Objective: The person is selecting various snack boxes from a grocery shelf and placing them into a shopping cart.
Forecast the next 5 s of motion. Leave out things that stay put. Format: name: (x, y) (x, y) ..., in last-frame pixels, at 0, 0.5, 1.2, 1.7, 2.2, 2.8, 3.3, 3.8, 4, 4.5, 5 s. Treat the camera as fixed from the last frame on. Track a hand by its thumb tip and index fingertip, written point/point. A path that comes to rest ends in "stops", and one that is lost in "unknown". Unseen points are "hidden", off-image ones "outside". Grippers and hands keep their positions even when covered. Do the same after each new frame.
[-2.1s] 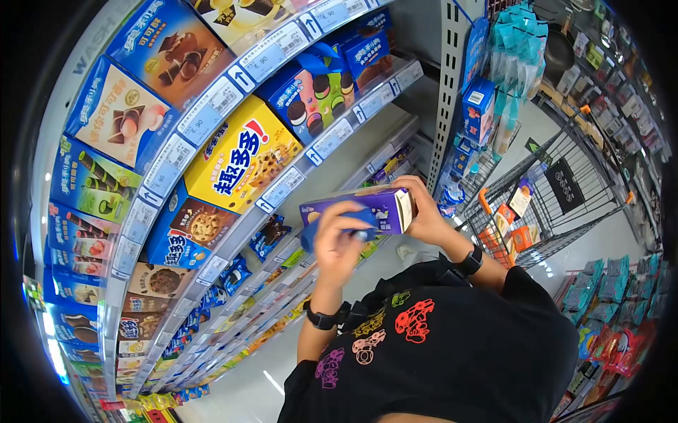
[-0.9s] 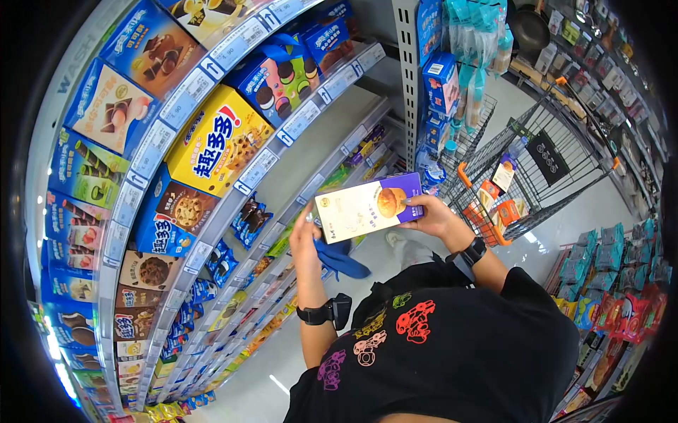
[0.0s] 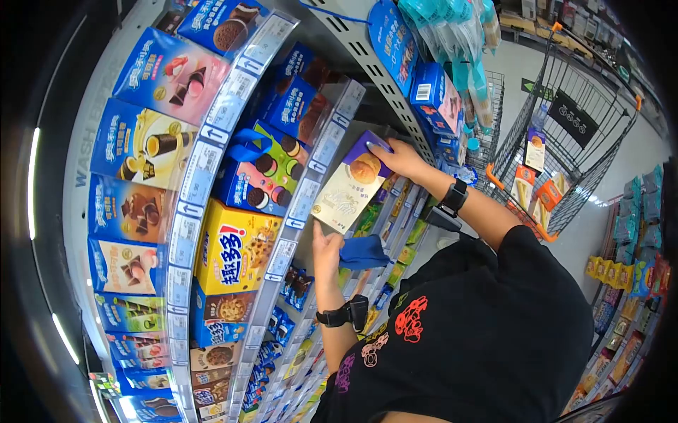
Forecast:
purple and cream snack box: (354, 182) (359, 173) (367, 213) (351, 193) (346, 161) (341, 160) (336, 166) (342, 154) stops
blue cloth: (363, 252) (366, 247) (379, 268) (376, 267) (373, 235) (369, 221) (369, 220) (382, 237) (407, 261) (502, 312) (591, 285)
left hand: (341, 234)/(315, 215) (347, 235)/(320, 206) (340, 252)/(343, 254) (352, 237)/(341, 233) (346, 205)/(332, 195) (343, 189)/(328, 180) (340, 186)/(323, 182) (353, 220)/(349, 204) (405, 259)/(396, 236) (509, 316)/(512, 292) (576, 297)/(576, 289)
right hand: (371, 147)/(380, 154) (383, 149)/(390, 148) (407, 194)/(417, 199) (382, 167)/(395, 171) (359, 126)/(369, 133) (342, 128)/(353, 120) (331, 136)/(336, 126) (365, 231)/(357, 212) (405, 277)/(401, 257) (516, 303)/(513, 309) (627, 293)/(623, 298)

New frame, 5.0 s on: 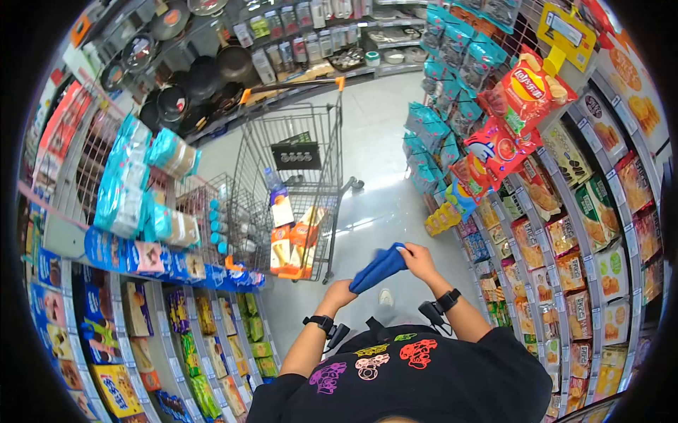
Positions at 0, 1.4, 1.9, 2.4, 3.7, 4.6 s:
blue cloth: (378, 269) (343, 169) (328, 165) stops
orange egg roll box: (307, 226) (307, 226) (307, 226) (308, 227) (273, 184) (234, 242)
left hand: (357, 294)/(355, 288) (334, 189)/(332, 186) (315, 183)/(309, 181) (289, 235)/(291, 241) (292, 181)/(262, 197) (294, 274)/(236, 331)
right hand: (400, 248)/(404, 253) (366, 137)/(364, 136) (320, 157)/(312, 156) (297, 207)/(303, 207) (271, 150)/(278, 157) (262, 154)/(239, 151)

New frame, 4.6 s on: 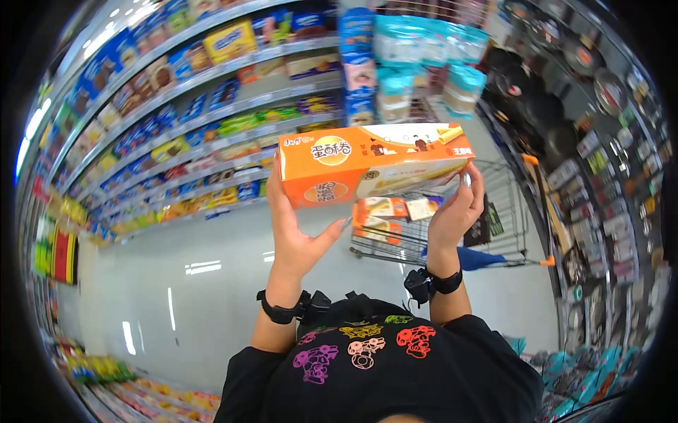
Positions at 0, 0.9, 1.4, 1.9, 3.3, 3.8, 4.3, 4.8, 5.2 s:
orange egg roll box: (373, 161) (246, 154) (279, 121) (267, 106) (249, 81) (255, 86) hidden hidden hidden
left hand: (341, 219)/(285, 161) (198, 182)/(219, 197) (227, 142)/(244, 161) (226, 115)/(231, 113) (232, 86)/(229, 80) (244, 85)/(237, 76) (249, 88)/(235, 82) (248, 87)/(238, 84) (250, 86)/(242, 84)
right hand: (463, 184)/(465, 160) (292, 137)/(305, 111) (320, 113)/(329, 86) (305, 103)/(317, 96) (270, 70)/(281, 64) (278, 76)/(283, 69) (277, 72)/(282, 69) (281, 71)/(287, 62) (293, 52)/(301, 53)

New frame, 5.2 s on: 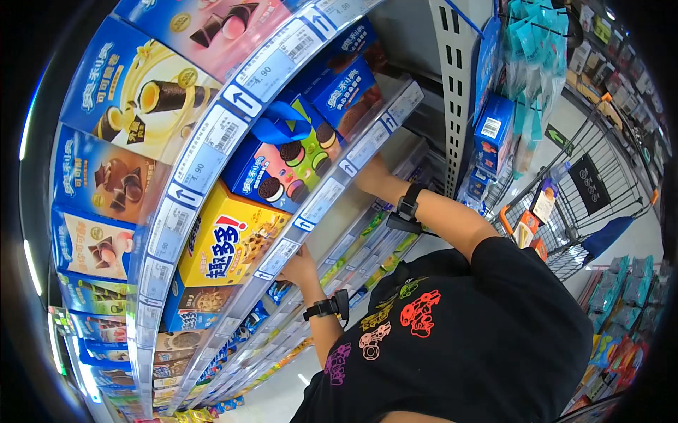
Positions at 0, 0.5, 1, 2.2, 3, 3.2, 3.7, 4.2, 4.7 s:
orange egg roll box: (524, 228) (524, 228) (524, 228) (524, 228) (524, 228) (526, 231) (560, 240) (607, 252) (587, 303)
left hand: (300, 239)/(285, 244) (304, 242)/(273, 245) (369, 304)/(337, 292) (541, 258)/(536, 245) (524, 228)/(513, 233) (517, 236)/(514, 247) (557, 230)/(551, 239) (593, 245)/(591, 257) (554, 321)/(569, 303)
right hand: (334, 156)/(342, 145) (347, 177)/(339, 154) (401, 283)/(397, 270) (557, 255)/(555, 252) (531, 229)/(525, 234) (532, 230)/(525, 238) (570, 227)/(569, 229) (613, 257)/(618, 255) (571, 367)/(584, 366)

